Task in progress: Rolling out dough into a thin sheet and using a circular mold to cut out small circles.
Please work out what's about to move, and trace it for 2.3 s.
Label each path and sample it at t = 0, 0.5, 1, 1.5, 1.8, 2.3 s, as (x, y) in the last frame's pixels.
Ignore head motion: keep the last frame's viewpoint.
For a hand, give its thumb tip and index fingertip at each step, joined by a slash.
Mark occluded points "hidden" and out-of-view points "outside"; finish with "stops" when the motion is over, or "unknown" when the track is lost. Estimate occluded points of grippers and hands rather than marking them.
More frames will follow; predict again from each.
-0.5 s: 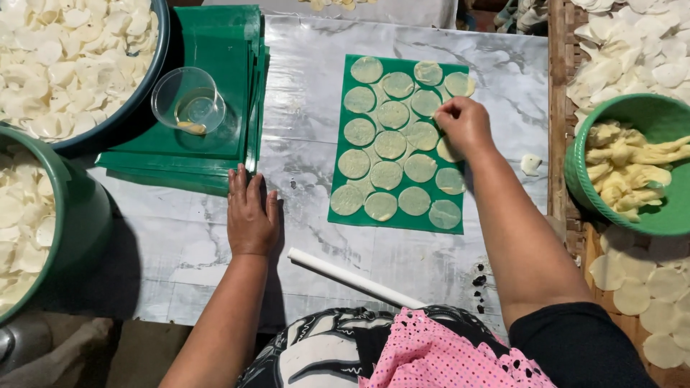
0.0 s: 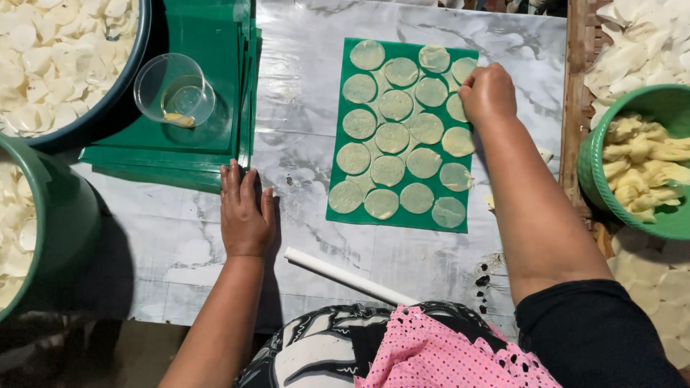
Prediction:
small scrap of yellow dough: (458, 86) (485, 85) (514, 178) hidden hidden hidden
left hand: (269, 189)/(252, 170) (271, 189)/(255, 170) (268, 186)/(252, 167) (269, 184)/(256, 163) (304, 191)/(291, 162) (348, 199)/(333, 163)
right hand: (465, 89)/(469, 88) (495, 84)/(498, 77) (525, 187)/(517, 180) (525, 197)/(524, 185) (442, 166)/(443, 161) (428, 139)/(431, 143)

